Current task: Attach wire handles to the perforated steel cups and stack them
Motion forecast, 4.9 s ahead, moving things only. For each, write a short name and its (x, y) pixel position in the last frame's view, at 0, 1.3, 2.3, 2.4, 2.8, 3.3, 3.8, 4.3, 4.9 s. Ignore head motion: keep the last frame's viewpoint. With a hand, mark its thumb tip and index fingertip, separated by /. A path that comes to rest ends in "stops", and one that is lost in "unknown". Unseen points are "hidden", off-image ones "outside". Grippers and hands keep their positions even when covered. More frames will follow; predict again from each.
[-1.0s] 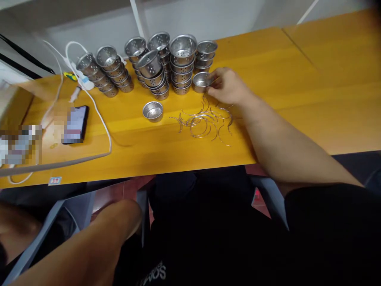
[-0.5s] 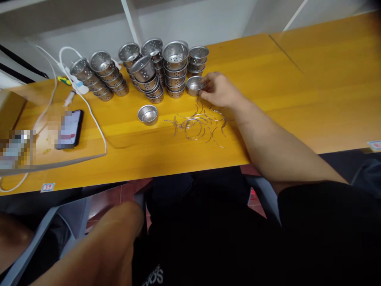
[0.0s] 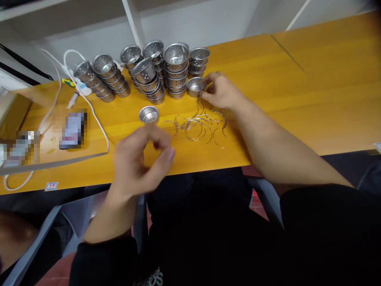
perforated steel cup: (149, 115) (176, 100) (173, 99) (173, 99) (178, 102) (180, 101) (179, 101) (176, 98) (178, 94)
curved wire handle: hidden (191, 117) (195, 102) (194, 94) (189, 94) (186, 94) stops
left hand: (175, 143)/(166, 136) (192, 111)/(179, 89) (186, 109)/(172, 89) (187, 108)/(173, 89) (189, 113)/(176, 92) (192, 115)/(178, 91) (191, 114)/(179, 90) (185, 112)/(178, 91) (189, 105)/(180, 83)
right hand: (193, 95)/(198, 86) (190, 119)/(193, 120) (187, 109)/(193, 103) (188, 103)/(195, 94) (177, 97)/(189, 96) (177, 99)/(186, 97) (176, 97)/(185, 95) (175, 104)/(185, 98) (171, 106)/(187, 97)

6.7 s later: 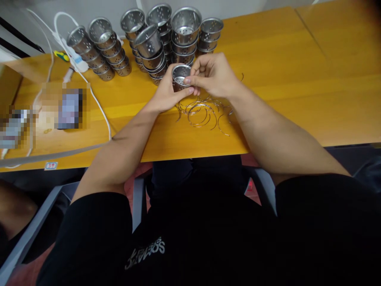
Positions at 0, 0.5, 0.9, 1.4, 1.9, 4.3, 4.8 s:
perforated steel cup: (182, 77) (180, 76) (180, 77) (179, 75) (196, 65) (206, 56) (206, 56)
short stack of steel cups: (210, 35) (210, 35) (210, 35) (210, 35) (210, 35) hidden (244, 44)
left hand: (190, 94)/(185, 68) (191, 88)/(182, 65) (192, 88)/(181, 65) (188, 87)/(181, 62) (198, 83)/(189, 74) (180, 90)/(182, 86) (181, 92)/(183, 88)
right hand: (181, 84)/(190, 80) (185, 83)/(188, 79) (180, 90)/(186, 83) (181, 96)/(178, 88) (189, 84)/(202, 71) unknown

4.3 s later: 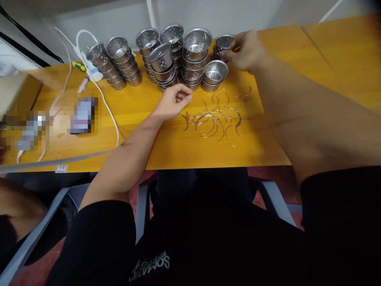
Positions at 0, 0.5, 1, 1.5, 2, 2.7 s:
short stack of steel cups: hidden (253, 57) (224, 62) (193, 91) stops
left hand: (188, 99)/(190, 95) (190, 101)/(191, 97) (203, 103)/(195, 81) (200, 106)/(196, 84) (198, 108)/(196, 88) (204, 109)/(196, 79)

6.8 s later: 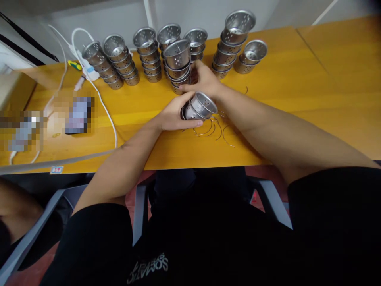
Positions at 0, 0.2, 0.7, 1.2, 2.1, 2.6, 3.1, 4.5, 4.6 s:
short stack of steel cups: (199, 107) (199, 108) (198, 108) (197, 108) (174, 82) (170, 79) (168, 79) (166, 81) (167, 82)
crooked stack of steel cups with handles: (180, 67) (178, 66) (185, 67) (224, 69) (256, 59) (258, 51) stops
perforated steel cup: hidden hidden hidden hidden (175, 77) (171, 74) (169, 75) (166, 77) (167, 77)
left hand: (201, 129)/(205, 100) (201, 129)/(203, 102) (201, 128)/(203, 102) (202, 127)/(202, 103) (184, 94)/(173, 71) (182, 89)/(168, 72) (182, 89)/(165, 72) (180, 84)/(165, 71) (181, 85)/(165, 71)
right hand: (172, 94)/(188, 73) (173, 93)/(187, 69) (176, 91)/(183, 69) (206, 89)/(210, 68) (235, 82)/(252, 63) (249, 86)/(253, 74) (250, 104)/(248, 104) (216, 107)/(218, 104) (215, 107)/(218, 105)

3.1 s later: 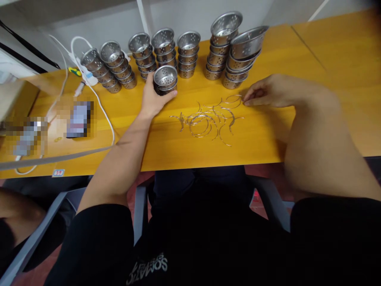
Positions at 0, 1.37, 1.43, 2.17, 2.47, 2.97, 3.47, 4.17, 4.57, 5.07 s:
short stack of steel cups: (165, 81) (163, 84) (163, 84) (162, 86) stops
perforated steel cup: (166, 77) (163, 80) (163, 80) (161, 78) (176, 84) (182, 92) (186, 92) stops
curved wire handle: hidden (212, 102) (211, 102) (206, 87) (204, 75) (201, 76) (197, 82) (194, 83) stops
left hand: (179, 91)/(162, 75) (177, 86)/(162, 74) (177, 87)/(161, 74) (176, 86)/(166, 64) (187, 100)/(173, 66) (193, 102)/(181, 81) (192, 104)/(184, 80) (197, 105)/(186, 79) (195, 107)/(185, 79) (197, 102)/(186, 79)
right hand: (247, 103)/(245, 103) (214, 107)/(215, 104) (213, 107)/(215, 105) (214, 90)/(205, 89) (200, 79)/(201, 79) (193, 76)/(203, 77) (186, 85)/(194, 85) (183, 84)/(188, 84) (184, 84)/(189, 85) (187, 86)/(188, 83)

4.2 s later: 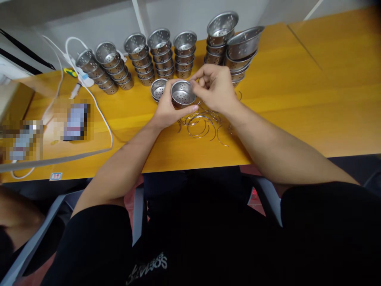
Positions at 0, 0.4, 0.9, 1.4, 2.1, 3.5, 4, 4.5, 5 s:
perforated steel cup: (183, 94) (183, 93) (183, 93) (185, 95) (179, 92) (179, 89) (180, 82) (193, 80) (193, 84)
curved wire handle: (191, 83) (191, 82) (190, 82) (189, 85) (188, 92) (187, 88) hidden hidden hidden
left hand: (194, 105)/(183, 80) (192, 107)/(182, 79) (194, 103)/(182, 80) (195, 109)/(186, 81) (189, 109)/(181, 82) (194, 99)/(181, 71) (189, 98)/(171, 65) (169, 83)/(152, 64) (167, 95)/(158, 78)
right hand: (180, 85)/(185, 85) (180, 85)/(186, 86) (184, 87)/(185, 84) (186, 87)/(183, 87) (177, 103)/(190, 92) (184, 99)/(178, 91) (181, 100)/(182, 91) (188, 84)/(193, 84) (196, 95)/(197, 82)

